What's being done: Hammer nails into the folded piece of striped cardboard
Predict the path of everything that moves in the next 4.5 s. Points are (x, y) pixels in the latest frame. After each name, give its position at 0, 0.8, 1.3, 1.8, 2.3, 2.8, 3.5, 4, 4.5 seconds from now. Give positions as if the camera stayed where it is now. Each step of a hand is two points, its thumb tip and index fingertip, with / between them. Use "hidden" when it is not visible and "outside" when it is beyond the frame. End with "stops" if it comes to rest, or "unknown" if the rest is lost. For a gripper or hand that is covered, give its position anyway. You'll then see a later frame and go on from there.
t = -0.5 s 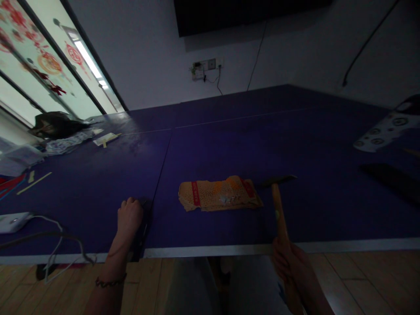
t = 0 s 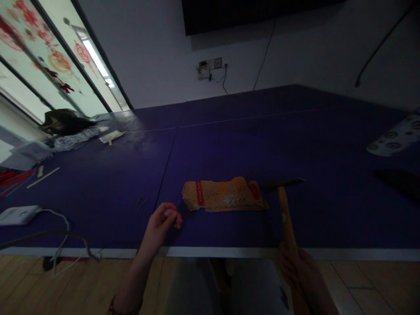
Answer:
wooden-handled hammer: (287, 226) (287, 225) (287, 226) (286, 226) (287, 225) (287, 225) (285, 227) (266, 227) (267, 227)
thin metal nail: hidden (214, 205) (222, 200) (223, 201) stops
left hand: (178, 212)/(175, 210) (219, 208)/(216, 208) (224, 204)/(224, 204) (225, 204)/(224, 204) (226, 204)/(226, 206) (222, 202)/(225, 200) (226, 203)/(226, 208) stops
right hand: (275, 244)/(282, 254) (276, 244)/(283, 255) (275, 245)/(284, 255) (274, 245)/(283, 256) (274, 244)/(282, 256) (275, 244)/(284, 256) (273, 255)/(278, 267) (261, 261)/(266, 273) (262, 260)/(270, 273)

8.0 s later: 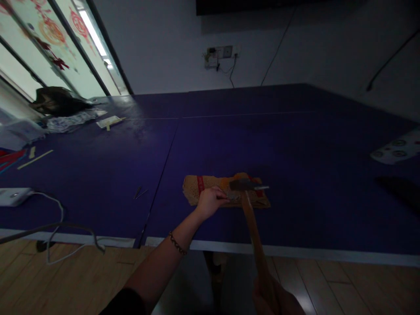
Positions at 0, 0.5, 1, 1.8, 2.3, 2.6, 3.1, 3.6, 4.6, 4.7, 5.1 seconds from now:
wooden-handled hammer: hidden hidden (294, 222) (306, 210) (307, 211) (306, 212) stops
thin metal nail: (142, 193) (142, 193) (142, 193) hidden hidden hidden (203, 202) (221, 198) stops
left hand: (228, 202)/(229, 201) (228, 201)/(228, 202) (228, 208)/(228, 189) (139, 202)/(146, 193) (142, 199)/(147, 200) (152, 198)/(153, 201) (204, 209)/(201, 200) (221, 200)/(219, 199) (222, 200)/(221, 201) stops

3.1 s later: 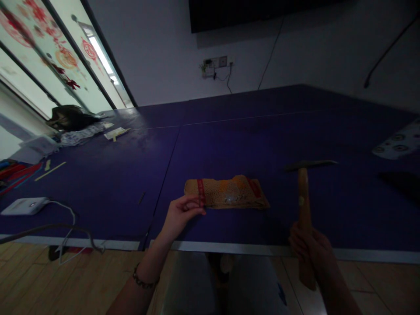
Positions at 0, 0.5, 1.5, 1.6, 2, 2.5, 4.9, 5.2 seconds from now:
wooden-handled hammer: (304, 209) (303, 209) (304, 209) (303, 209) (303, 208) (302, 209) hidden (286, 224)
thin metal nail: (201, 202) (220, 200) (221, 199) (221, 199) (221, 199) (221, 200) (218, 200) hidden
left hand: (204, 210)/(200, 202) (222, 202)/(220, 202) (223, 203)/(222, 203) (223, 203)/(222, 203) (223, 203)/(222, 205) (222, 203)/(221, 204) (223, 205)/(219, 204) (223, 207)/(221, 200)

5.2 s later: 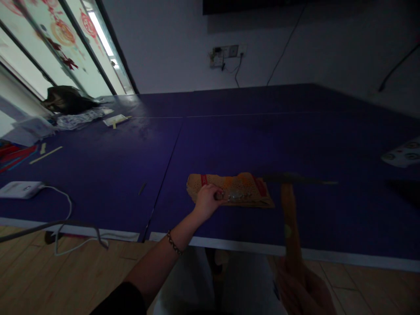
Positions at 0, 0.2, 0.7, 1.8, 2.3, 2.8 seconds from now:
wooden-handled hammer: (291, 225) (305, 211) (302, 208) stops
thin metal nail: (142, 188) (142, 188) hidden (167, 185) (216, 191) (217, 195)
left hand: (225, 203)/(223, 196) (230, 203)/(226, 189) (142, 192)/(147, 184) (166, 184)/(166, 183) (216, 193)/(218, 193) (217, 199)/(218, 199)
right hand: (277, 269)/(276, 269) (288, 235)/(288, 240) (287, 221)/(290, 230) stops

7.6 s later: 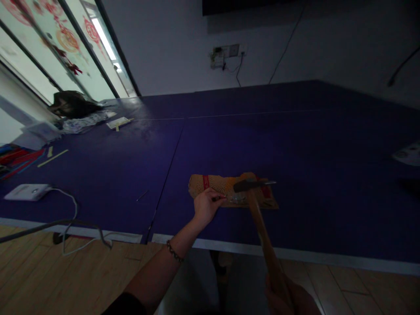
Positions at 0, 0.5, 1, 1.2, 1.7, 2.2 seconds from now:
wooden-handled hammer: hidden hidden (298, 224) (321, 212) (328, 211) (327, 212)
thin metal nail: (142, 196) (142, 196) (142, 196) (142, 196) (159, 198) (179, 201)
left hand: (225, 200)/(224, 198) (224, 199)/(223, 199) (215, 206)/(211, 186) (169, 194)/(171, 188) (137, 203)/(140, 203) (180, 204)/(182, 206)

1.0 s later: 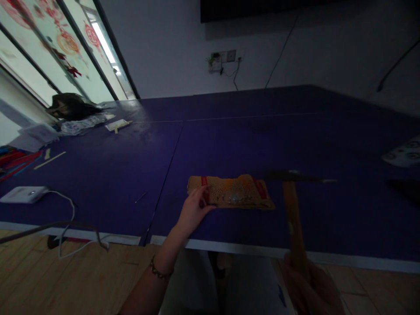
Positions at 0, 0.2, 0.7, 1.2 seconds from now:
wooden-handled hammer: (294, 224) (316, 212) (322, 211) (322, 212)
thin metal nail: (140, 197) (140, 197) (158, 199) (178, 202)
left hand: (214, 207)/(209, 187) (168, 196)/(170, 189) (136, 204)/(139, 204) (178, 205)/(180, 208)
right hand: (285, 264)/(283, 267) (301, 237)/(301, 239) (304, 225)/(312, 238) (302, 223)/(312, 237)

